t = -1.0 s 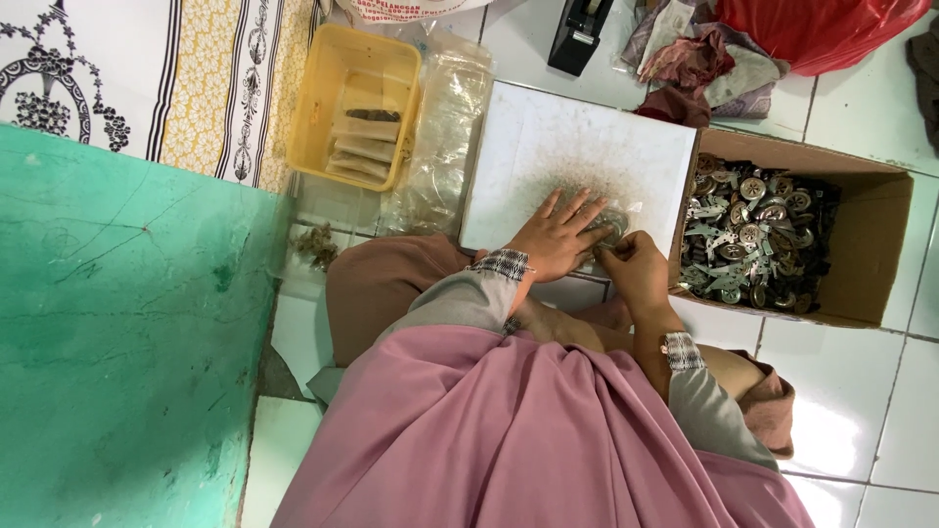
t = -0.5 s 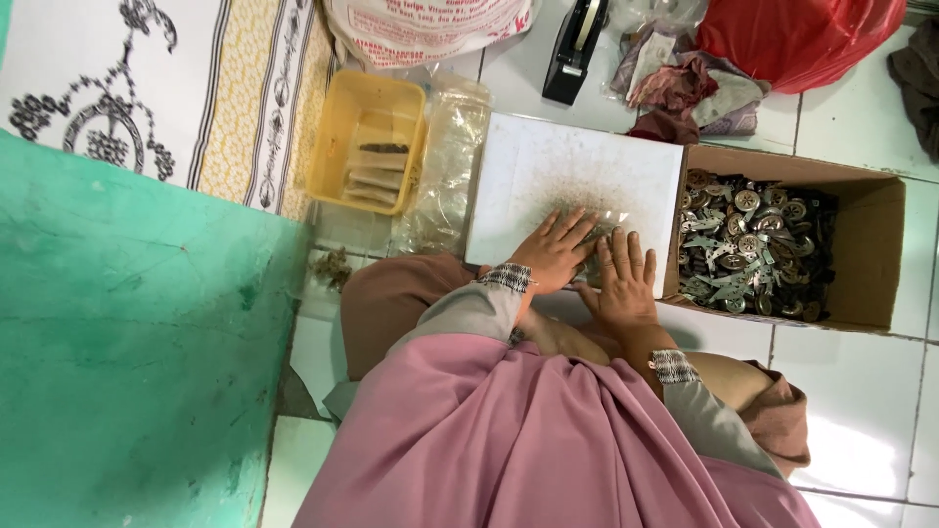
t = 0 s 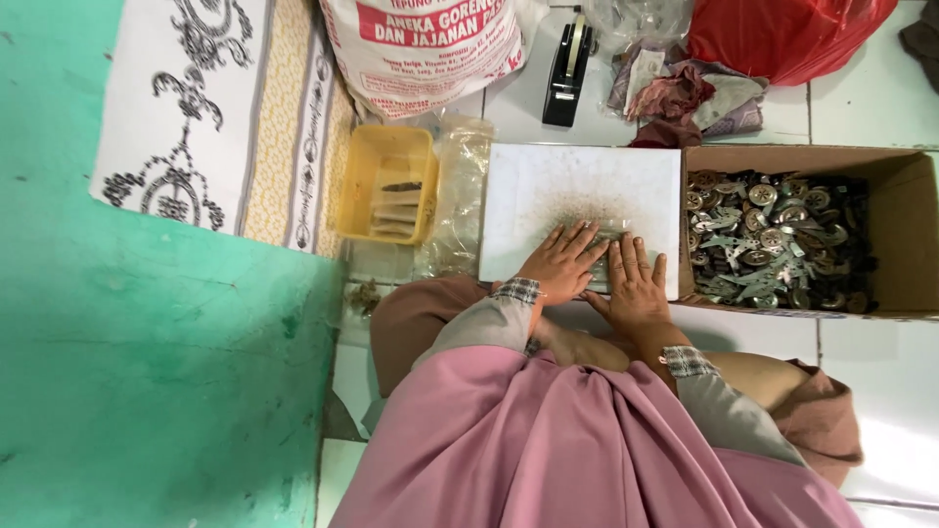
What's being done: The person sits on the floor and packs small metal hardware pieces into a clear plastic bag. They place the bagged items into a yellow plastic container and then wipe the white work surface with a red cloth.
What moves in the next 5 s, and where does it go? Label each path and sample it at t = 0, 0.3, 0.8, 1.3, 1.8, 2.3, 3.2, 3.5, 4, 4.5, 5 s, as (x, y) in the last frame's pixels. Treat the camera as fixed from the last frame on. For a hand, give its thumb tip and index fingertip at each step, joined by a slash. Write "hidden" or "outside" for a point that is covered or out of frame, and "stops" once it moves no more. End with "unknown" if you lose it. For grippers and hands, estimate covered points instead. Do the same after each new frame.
small clear plastic bag of metal hardware: (605, 252) (603, 246) (597, 243) (599, 247) (591, 246) (583, 270) (536, 302) (474, 273) (406, 170) (404, 174) (394, 172)
left hand: (591, 275)/(610, 242) (585, 277)/(607, 243) (585, 280)/(608, 246) (578, 292)/(606, 254) (581, 276)/(592, 262) (582, 278)/(583, 258) (512, 298)/(510, 294) (445, 273)/(443, 276) (377, 168)/(374, 166) (387, 186)/(389, 172) (422, 250)/(426, 220)
right hand: (583, 294)/(614, 244) (600, 268)/(608, 243) (596, 270)/(604, 242) (581, 284)/(604, 242) (589, 285)/(595, 251) (604, 274)/(600, 268) (543, 309)/(548, 299) (488, 280)/(489, 274) (421, 170)/(424, 163) (405, 195)/(420, 187) (437, 253)/(439, 240)

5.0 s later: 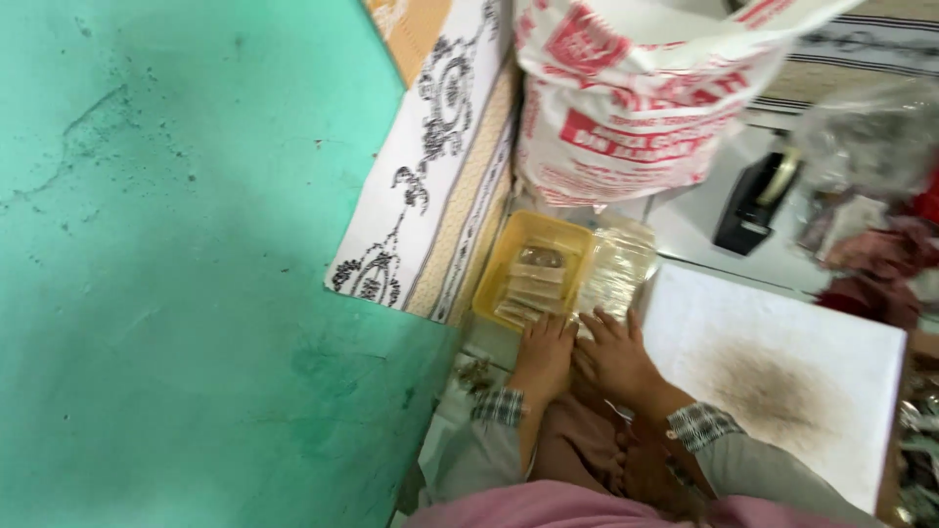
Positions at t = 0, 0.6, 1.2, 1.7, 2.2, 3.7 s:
red cloth: (877, 267) (877, 267) (849, 272) (873, 301) (751, 502) (829, 501)
left hand: (565, 356)/(575, 324) (723, 407)/(732, 369) (719, 405)/(722, 368) (725, 405)/(730, 371) outside (809, 507)/(851, 498)
right hand: (575, 359)/(579, 344) (778, 385)/(779, 368) (870, 306)/(884, 268) (889, 323)/(900, 317) (781, 501)/(784, 462) outside

